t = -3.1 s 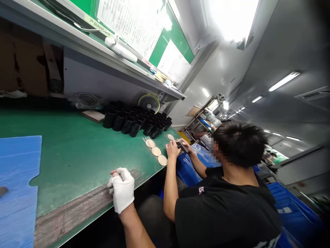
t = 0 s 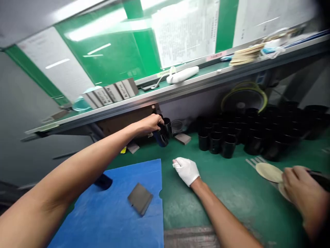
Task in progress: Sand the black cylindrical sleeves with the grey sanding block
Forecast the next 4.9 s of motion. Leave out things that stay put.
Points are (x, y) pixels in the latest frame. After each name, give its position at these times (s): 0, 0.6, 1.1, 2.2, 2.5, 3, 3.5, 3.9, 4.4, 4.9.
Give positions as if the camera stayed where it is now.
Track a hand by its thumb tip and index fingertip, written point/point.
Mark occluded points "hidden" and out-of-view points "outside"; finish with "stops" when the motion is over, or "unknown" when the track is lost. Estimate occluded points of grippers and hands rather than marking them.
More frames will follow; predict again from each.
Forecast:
grey sanding block: (140, 198) (133, 197) (131, 202) (149, 173) (147, 173) (151, 168) (147, 166) (144, 168) (120, 187) (132, 195)
black cylindrical sleeve: (161, 136) (154, 150) (151, 150) (119, 192) (128, 180) (115, 189) (119, 179) (119, 181) (112, 183) (112, 183)
pair of black cylindrical sleeves: (167, 128) (156, 144) (153, 141) stops
left hand: (158, 129)/(163, 130) (152, 145)/(155, 142) (156, 149)/(150, 146) (113, 187)/(123, 181) (123, 174)/(131, 168) (116, 188)/(122, 173) (120, 167)/(123, 172) (115, 175)/(122, 170) (130, 183)/(132, 174) (132, 188)/(140, 184)
right hand: (179, 157)/(178, 163) (130, 210)/(137, 183) (136, 206)/(135, 190) (159, 166)/(155, 163) (158, 163)/(154, 162) (165, 158)/(156, 158) (151, 170)/(160, 152) (150, 172)/(158, 153) (138, 192)/(139, 168) (152, 171)/(143, 183)

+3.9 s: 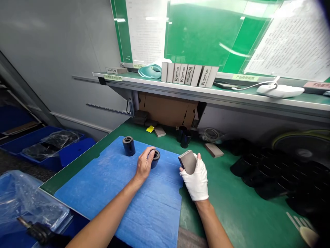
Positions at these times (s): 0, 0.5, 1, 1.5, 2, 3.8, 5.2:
grey sanding block: (188, 162) (176, 170) (177, 182) (181, 167) (197, 176) hidden (150, 173)
black cylindrical sleeve: (154, 158) (152, 158) (152, 158) (151, 158) (160, 166) (149, 167) (149, 171)
left hand: (154, 152)/(157, 150) (175, 169)/(174, 161) (172, 175)/(174, 173) (156, 161)/(153, 147) (162, 175)/(162, 159) (154, 173)/(152, 160) (151, 168)/(152, 162)
right hand: (182, 167)/(200, 154) (172, 180)/(190, 161) (189, 168)/(176, 174) (188, 168)/(181, 160) (209, 175)/(196, 168) unknown

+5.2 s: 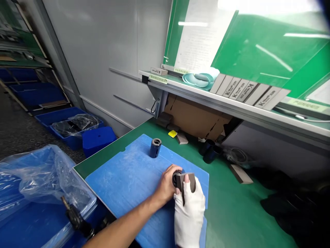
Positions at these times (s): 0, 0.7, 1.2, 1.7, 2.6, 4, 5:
grey sanding block: (188, 184) (181, 169) (191, 185) (179, 179) (194, 175) (197, 181) (183, 161)
black cylindrical sleeve: (179, 179) (175, 170) (176, 173) (175, 177) (176, 173) (178, 174) (176, 177)
left hand: (181, 175)/(183, 170) (179, 174)/(180, 167) (180, 183)/(177, 168) (174, 177)/(176, 173) (178, 183)/(175, 169) (177, 184)/(177, 170) (177, 184)/(180, 174)
right hand: (182, 173)/(186, 162) (178, 172)/(180, 159) (190, 192)/(200, 177) (174, 181)/(177, 165) (193, 182)/(201, 168) (194, 190)/(199, 174) (186, 170)/(184, 161)

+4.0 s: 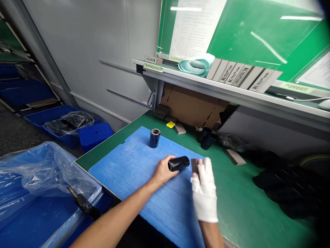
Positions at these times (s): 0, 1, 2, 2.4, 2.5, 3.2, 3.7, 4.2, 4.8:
grey sanding block: (196, 167) (183, 151) (181, 155) (201, 154) (201, 161) (183, 168) (202, 157) (178, 157) (189, 152)
left hand: (178, 172)/(178, 160) (178, 172)/(180, 163) (178, 169)/(180, 161) (180, 173)/(179, 160) (179, 173)/(179, 160) (179, 170)/(181, 161) (180, 175)/(181, 162) (178, 169)/(181, 167) (180, 174)/(181, 163)
right hand: (194, 175)/(198, 161) (186, 159)/(183, 151) (181, 170)/(178, 158) (201, 158)/(203, 149) (199, 166)/(202, 154) (183, 170)/(180, 157) (199, 162)/(203, 152) (181, 170)/(179, 158) (192, 161)/(191, 151)

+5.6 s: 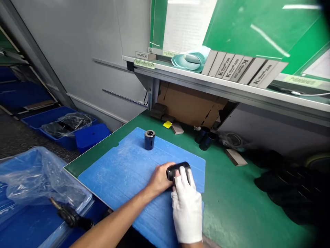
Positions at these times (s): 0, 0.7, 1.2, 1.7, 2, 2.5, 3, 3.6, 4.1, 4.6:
grey sanding block: (180, 176) (204, 155) (187, 170) (185, 164) (199, 155) (206, 176) (186, 157) (195, 162) (191, 160) (192, 156)
left hand: (175, 174)/(177, 164) (175, 177)/(175, 163) (175, 177)/(177, 163) (175, 176)/(177, 163) (175, 175)/(175, 159) (178, 180)/(179, 163) stops
right hand: (177, 172)/(175, 156) (207, 166)/(211, 152) (184, 170)/(184, 154) (186, 172)/(182, 158) (200, 159)/(200, 148) (203, 184)/(209, 169) (188, 172)/(185, 159) (196, 170)/(198, 157) (187, 169)/(186, 155) (192, 166)/(192, 153)

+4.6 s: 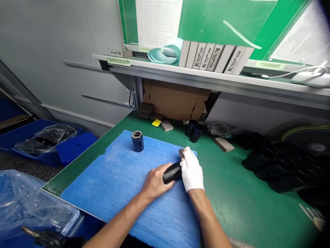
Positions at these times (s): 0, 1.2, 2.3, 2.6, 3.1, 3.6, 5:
grey sanding block: (183, 155) (184, 164) (175, 179) (210, 172) (172, 179) (183, 171) (182, 175)
right hand: (183, 166)/(182, 153) (179, 176)/(176, 160) (181, 181)/(177, 164) (210, 176)/(215, 163) (180, 183)/(176, 167) (187, 182)/(183, 167) (185, 185)/(180, 167)

